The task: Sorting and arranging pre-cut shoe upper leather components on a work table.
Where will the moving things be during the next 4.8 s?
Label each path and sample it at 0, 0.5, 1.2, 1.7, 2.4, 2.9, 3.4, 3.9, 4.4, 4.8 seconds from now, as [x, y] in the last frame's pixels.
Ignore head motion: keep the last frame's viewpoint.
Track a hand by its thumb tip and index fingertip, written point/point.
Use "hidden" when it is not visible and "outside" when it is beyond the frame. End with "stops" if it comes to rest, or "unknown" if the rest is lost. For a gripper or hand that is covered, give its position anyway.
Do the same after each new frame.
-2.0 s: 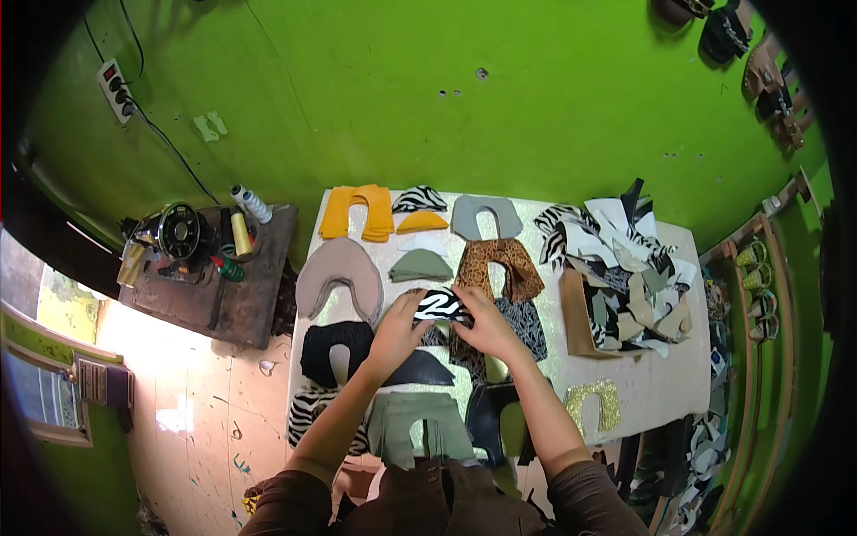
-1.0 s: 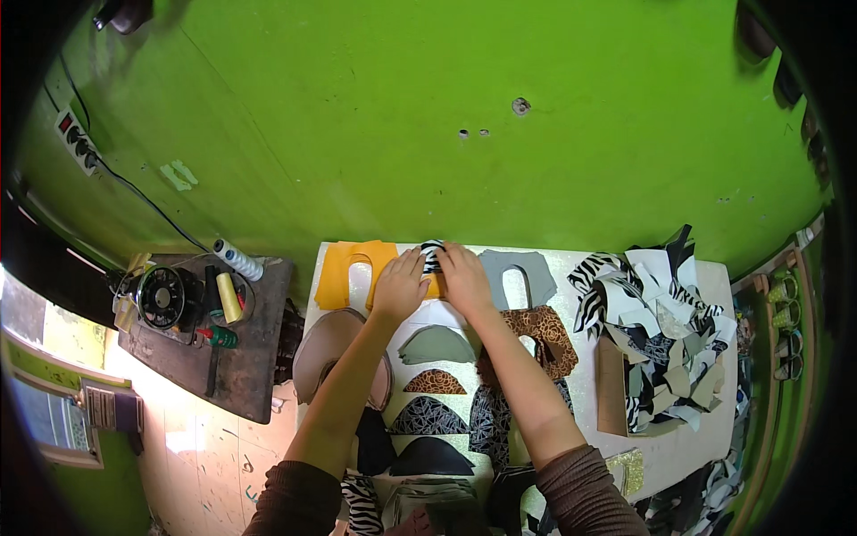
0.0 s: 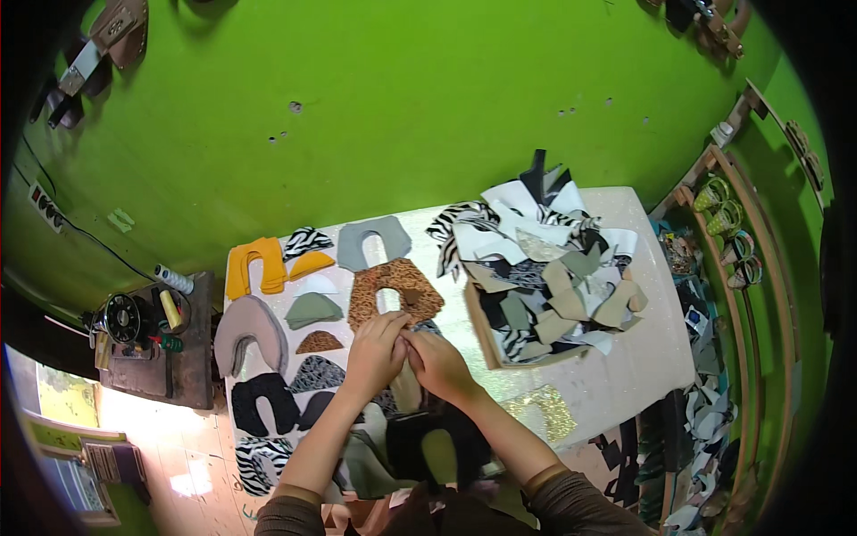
olive green U-shaped leather piece: hidden hidden hidden [534, 303] [522, 297] [546, 308] [489, 317] [492, 318] [513, 324] [506, 327]
olive U-shaped leather piece with beige backing: hidden hidden hidden hidden hidden hidden hidden [546, 301] [543, 299] [575, 277]
left hand: [403, 338]/[406, 318] [520, 336]/[518, 321] [543, 331]/[531, 299] [530, 312]/[519, 304] [505, 303]/[505, 295] [527, 328]/[529, 311] [492, 310]/[503, 303] [492, 315]/[500, 303] [536, 328]/[524, 312] [501, 314]/[517, 317]
right hand: [413, 348]/[407, 333] [551, 326]/[553, 299] [561, 294]/[556, 282] [574, 269]/[574, 257] [552, 310]/[553, 297] [560, 303]/[554, 292] [543, 307]/[536, 298] [554, 310]/[552, 306] [542, 321]/[537, 311] [564, 301]/[570, 294]

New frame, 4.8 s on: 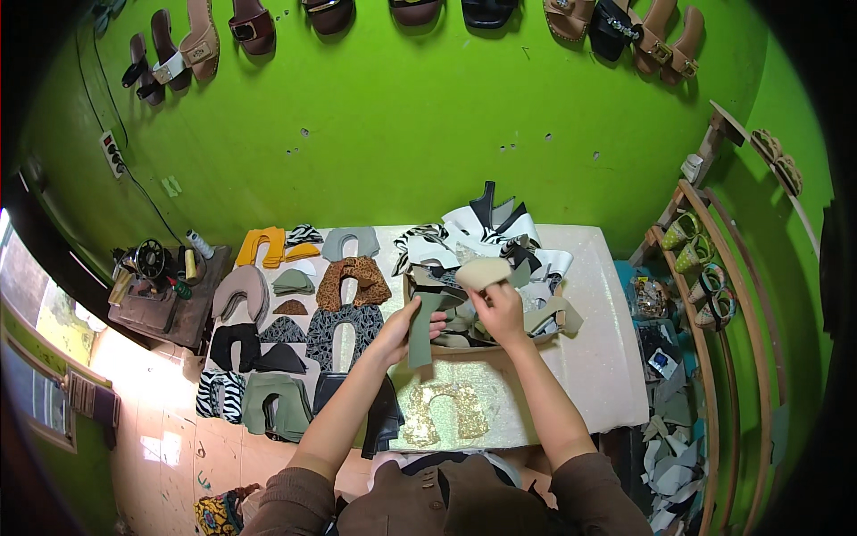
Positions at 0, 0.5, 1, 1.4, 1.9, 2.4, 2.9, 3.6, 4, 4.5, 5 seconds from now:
olive green U-shaped leather piece: [423, 311] [430, 320] [441, 316] [442, 314] [434, 313] [434, 316] [436, 317] [432, 321] [391, 352] [308, 388] [288, 387]
olive U-shaped leather piece with beige backing: [482, 273] [439, 312] [447, 315] [449, 316] [453, 318] [452, 328] [444, 323] [437, 327] [393, 353] [308, 388] [287, 389]
left hand: [417, 296]/[437, 307] [436, 312]/[442, 316] [439, 310]/[452, 316] [441, 309]/[454, 316] [425, 301]/[443, 311] [428, 298]/[446, 311] [442, 315]/[455, 320] [407, 313]/[419, 322] [362, 363]/[386, 363] [285, 400]/[293, 397] [262, 400]/[263, 389]
right hand: [470, 293]/[477, 288] [451, 326]/[446, 316] [461, 316]/[463, 305] [459, 318]/[463, 308] [468, 312]/[468, 305] [456, 322]/[451, 315] [453, 313]/[454, 308] [448, 346]/[442, 339] [419, 383]/[405, 359] [331, 406]/[326, 386] [309, 408]/[311, 389]

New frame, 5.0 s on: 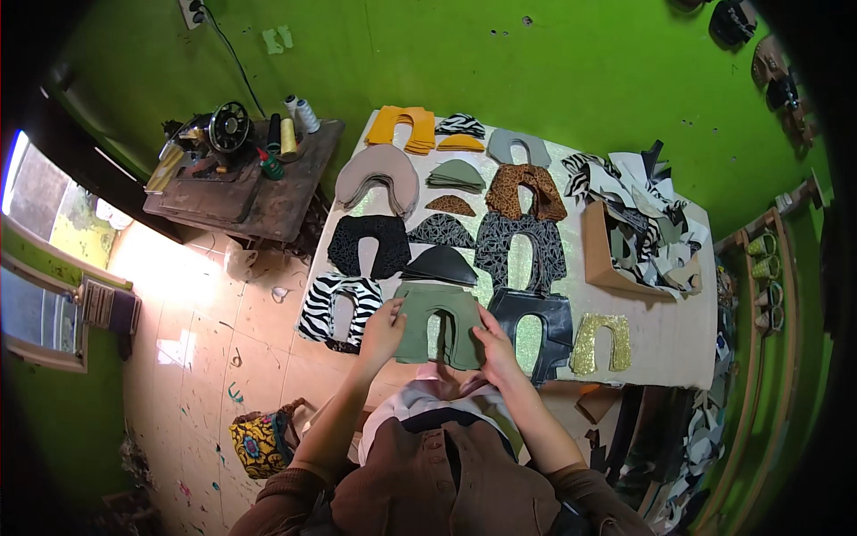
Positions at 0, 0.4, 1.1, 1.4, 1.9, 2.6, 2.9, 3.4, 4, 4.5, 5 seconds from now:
olive green half-moon leather piece: hidden hidden hidden hidden hidden hidden hidden [679, 233] [659, 237] [675, 239] [671, 259]
left hand: [404, 316]/[402, 301] [404, 316]/[401, 296] [396, 320]/[393, 301] [389, 312]/[387, 295] [416, 321]/[411, 299] [488, 330]/[485, 305] [586, 335]/[587, 317] [645, 288]/[645, 274] [635, 262]/[633, 254] [631, 252]/[629, 248] [640, 252]/[636, 246]
right hand: [475, 328]/[472, 306] [484, 328]/[482, 300] [423, 326]/[425, 327] [420, 321]/[420, 319] [437, 314]/[439, 295] [502, 331]/[495, 316] [586, 334]/[583, 327] [670, 281]/[666, 274] [652, 242]/[657, 233] [683, 244]/[683, 240] [692, 247]/[689, 240]

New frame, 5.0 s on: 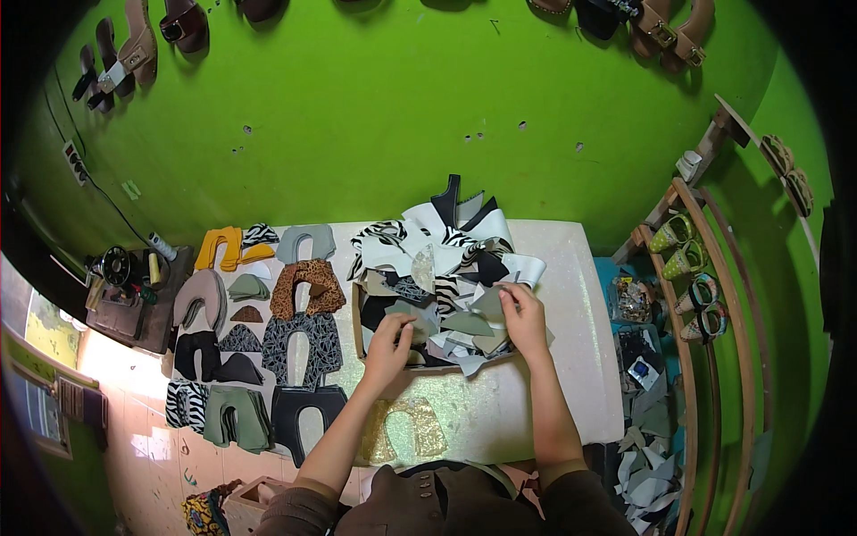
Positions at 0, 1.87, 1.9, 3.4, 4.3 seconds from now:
olive green half-moon leather piece: [467, 323] [430, 332] [428, 333] [257, 321] [249, 286]
left hand: [413, 327]/[413, 319] [418, 339]/[429, 339] [419, 340]/[428, 340] [244, 330]/[249, 332] [232, 300]/[232, 297]
right hand: [500, 297]/[496, 289] [442, 328]/[443, 323] [440, 329]/[442, 324] [279, 324]/[280, 314] [276, 304]/[278, 299]

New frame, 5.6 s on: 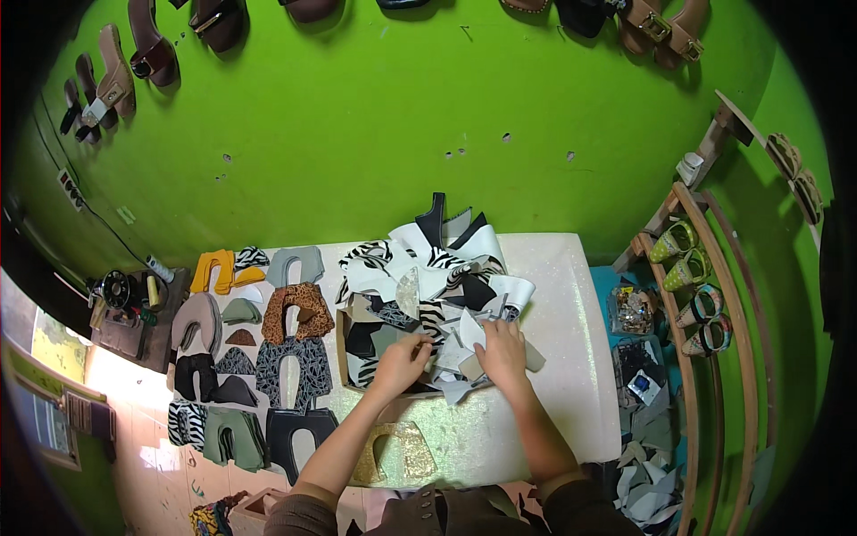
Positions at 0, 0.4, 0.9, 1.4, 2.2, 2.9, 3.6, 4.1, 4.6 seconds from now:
zebra-print half-moon leather pieces: hidden hidden [450, 352] [393, 331] [399, 339] [413, 342] [442, 363] [446, 387] [443, 390]
left hand: [429, 348]/[429, 342] [433, 361]/[439, 359] [434, 352]/[445, 349] [376, 340]/[380, 330] [382, 348]/[389, 342] [393, 350]/[405, 343] [419, 368]/[431, 368] [440, 389]/[443, 376] [435, 391]/[432, 367]
right hand: [481, 343]/[483, 327] [477, 354]/[480, 344] [471, 362]/[469, 358] [484, 332]/[483, 324] [465, 327]/[470, 321] [470, 341]/[472, 336] [434, 392]/[430, 377] [447, 401]/[446, 363] [453, 405]/[453, 363]

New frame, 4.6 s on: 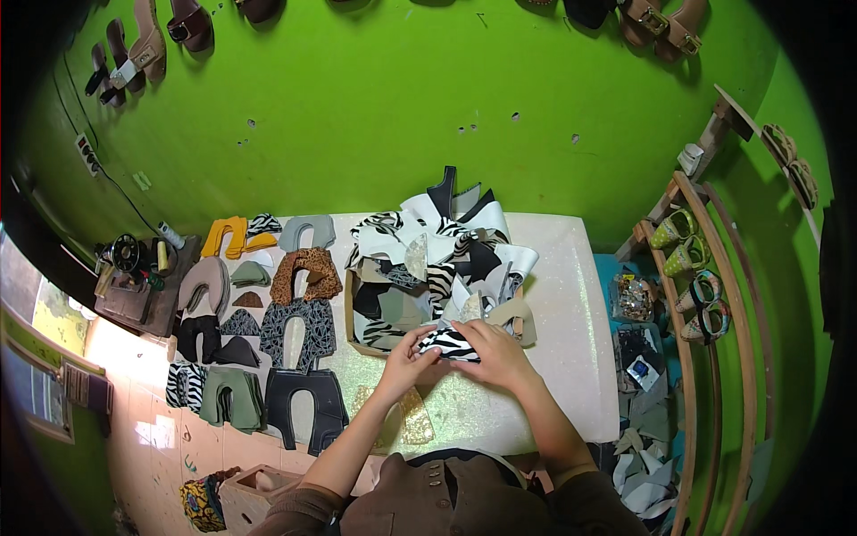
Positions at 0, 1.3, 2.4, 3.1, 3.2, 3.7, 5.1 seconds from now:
zebra-print half-moon leather pieces: [447, 344] [428, 374] [257, 278] [258, 221] stops
left hand: [439, 350]/[437, 328] [425, 387]/[421, 351] [257, 298]/[254, 279] [255, 240]/[255, 229] [255, 244]/[256, 233] [265, 262]/[266, 248] [436, 331]/[436, 320]
right hand: [456, 365]/[458, 322] [432, 389]/[430, 347] [271, 291]/[272, 262] [272, 231]/[272, 213] [276, 234]/[275, 217] [269, 257]/[272, 245] [470, 323]/[482, 305]

